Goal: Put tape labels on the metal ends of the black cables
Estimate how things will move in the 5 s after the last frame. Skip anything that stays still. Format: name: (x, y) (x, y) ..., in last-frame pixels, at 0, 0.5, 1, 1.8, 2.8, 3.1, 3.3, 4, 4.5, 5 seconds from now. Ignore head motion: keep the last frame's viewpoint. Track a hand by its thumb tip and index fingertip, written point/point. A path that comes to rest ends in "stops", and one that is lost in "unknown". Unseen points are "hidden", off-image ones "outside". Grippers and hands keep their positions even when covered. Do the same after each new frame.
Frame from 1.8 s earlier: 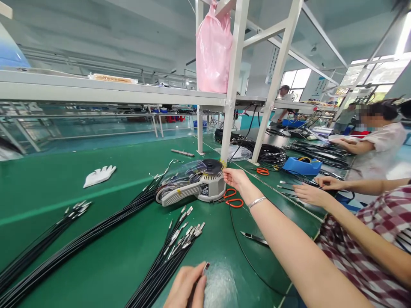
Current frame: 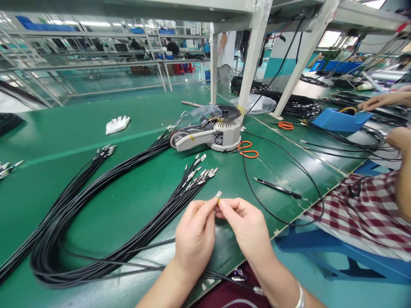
black cable with metal end: (218, 196) (217, 196) (218, 198) (220, 213) (237, 216) (236, 218) (235, 217) (239, 220) stops
yellow tape label: (218, 200) (217, 199) (217, 202) (219, 216) (232, 217) (235, 218) (234, 217) (239, 220) stops
left hand: (212, 210)/(220, 200) (213, 208)/(216, 206) (216, 204)/(217, 210) (219, 218)/(210, 239) (234, 220)/(237, 224) (218, 209)/(221, 207) (210, 224)/(213, 221) (237, 221)/(236, 231) (237, 224)/(238, 234) (240, 222)/(237, 234)
right hand: (219, 202)/(217, 206) (221, 201)/(219, 206) (221, 201)/(219, 208) (220, 217)/(218, 209) (239, 217)/(239, 219) (239, 218)/(240, 222) (240, 217)/(241, 223) (243, 218)/(245, 223) (244, 219)/(246, 225) (245, 221)/(245, 226)

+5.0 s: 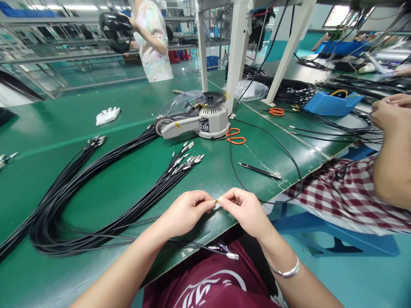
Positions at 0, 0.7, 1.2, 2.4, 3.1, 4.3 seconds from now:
black cable with metal end: (216, 202) (217, 214) hidden hidden hidden hidden
black cable with metal end: hidden hidden hidden (221, 174) (215, 177) (209, 173)
left hand: (215, 202)/(214, 212) (216, 216)/(218, 225) (182, 175)/(184, 176) (220, 180)/(219, 187) (218, 180)/(216, 190) (208, 179)/(211, 174)
right hand: (220, 201)/(222, 205) (220, 215)/(222, 221) (233, 247)/(236, 258) (224, 169)/(224, 174) (216, 178)/(215, 178) (227, 92)/(226, 96)

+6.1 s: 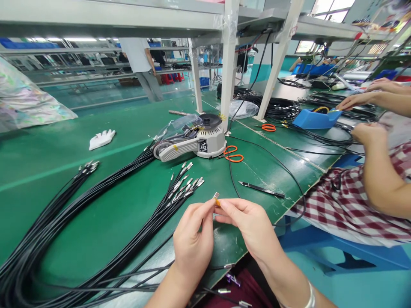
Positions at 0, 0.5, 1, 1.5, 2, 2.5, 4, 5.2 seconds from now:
black cable with metal end: (216, 197) (213, 195) (217, 198) (218, 198) (217, 199) (218, 201) (236, 213) (242, 221)
yellow tape label: (218, 203) (212, 200) (217, 202) (217, 202) (218, 202) (218, 204) (237, 214) (242, 222)
left hand: (211, 213)/(217, 202) (208, 209)/(206, 201) (214, 210)/(214, 208) (217, 207)/(217, 211) (217, 207)/(216, 211) (218, 210)/(216, 220) (230, 224)/(229, 215) (243, 224)/(239, 227)
right hand: (221, 201)/(215, 202) (225, 203)/(222, 200) (219, 204)/(220, 208) (221, 204)/(221, 209) (221, 206)/(222, 211) (222, 207)/(221, 211) (241, 214)/(240, 213) (247, 218)/(247, 223)

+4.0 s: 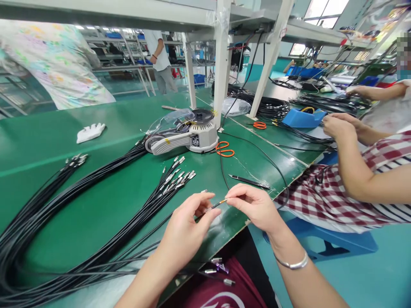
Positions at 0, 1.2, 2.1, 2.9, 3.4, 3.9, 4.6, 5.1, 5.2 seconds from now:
black cable with metal end: (223, 201) (228, 209) (230, 212) (239, 250) (237, 245) (237, 245) (237, 245) hidden hidden
black cable with metal end: (204, 192) (204, 192) (204, 192) (205, 193) (206, 194) (200, 188) (197, 187) (191, 186) (191, 187)
yellow tape label: (223, 201) (228, 209) hidden hidden hidden hidden hidden hidden hidden
left hand: (216, 210)/(216, 203) (229, 211)/(225, 214) (230, 215)/(230, 217) (208, 204)/(210, 201) (204, 198)/(209, 197) (198, 195)/(203, 186) (194, 194)/(196, 186) (190, 193)/(189, 187) (191, 194)/(191, 187)
right hand: (227, 201)/(226, 201) (233, 206)/(233, 210) (233, 211)/(234, 214) (249, 244)/(249, 253) (209, 194)/(210, 198) (204, 185)/(207, 190) (200, 184)/(203, 188) (217, 130)/(217, 137) (219, 117)/(218, 125)

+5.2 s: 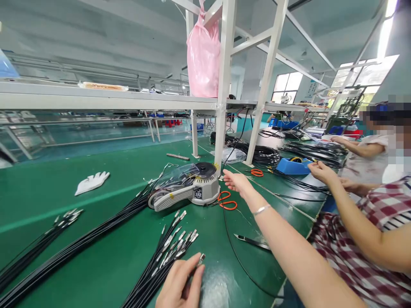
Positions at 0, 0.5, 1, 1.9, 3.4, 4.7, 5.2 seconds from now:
black cable with metal end: (202, 258) (195, 252) (202, 258) (201, 260) (208, 260) (210, 269) (215, 297)
yellow tape label: (217, 167) (221, 170) (206, 265) (204, 268) (207, 264) (209, 272) (214, 300)
left hand: (202, 269)/(201, 258) (195, 268)/(197, 255) (199, 275)/(202, 272) (196, 279)/(204, 270) (202, 274)/(205, 270) (210, 277)/(208, 289) (214, 303)/outside
right hand: (224, 171)/(224, 177) (222, 172)/(222, 174) (210, 271)/(203, 268) (208, 274)/(201, 266) (208, 268)/(209, 272) (211, 274)/(211, 278) (216, 301)/(212, 295)

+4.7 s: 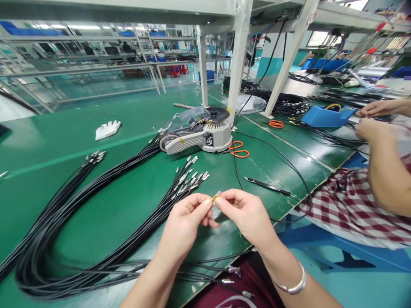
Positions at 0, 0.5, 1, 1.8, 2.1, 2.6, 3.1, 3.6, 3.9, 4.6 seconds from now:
black cable with metal end: (216, 196) (221, 212) (228, 207) (232, 215) (234, 218) (237, 221) (240, 234) hidden hidden hidden
yellow tape label: (215, 198) (219, 215) (227, 207) (233, 215) (235, 218) hidden hidden hidden hidden hidden
left hand: (216, 202)/(214, 210) (218, 218)/(219, 229) (226, 211)/(225, 219) (200, 233)/(203, 227) (226, 229)/(229, 232) (237, 224)/(238, 234) (238, 235)/(241, 244) (181, 187)/(184, 190) (182, 185)/(186, 184) (209, 183)/(213, 179)
right hand: (216, 200)/(216, 203) (220, 217)/(217, 213) (234, 206)/(230, 204) (240, 213)/(238, 218) (240, 215)/(239, 220) (242, 219)/(241, 224) (245, 233)/(246, 241) (250, 219)/(246, 224) (208, 179)/(206, 178) (213, 178)/(213, 179)

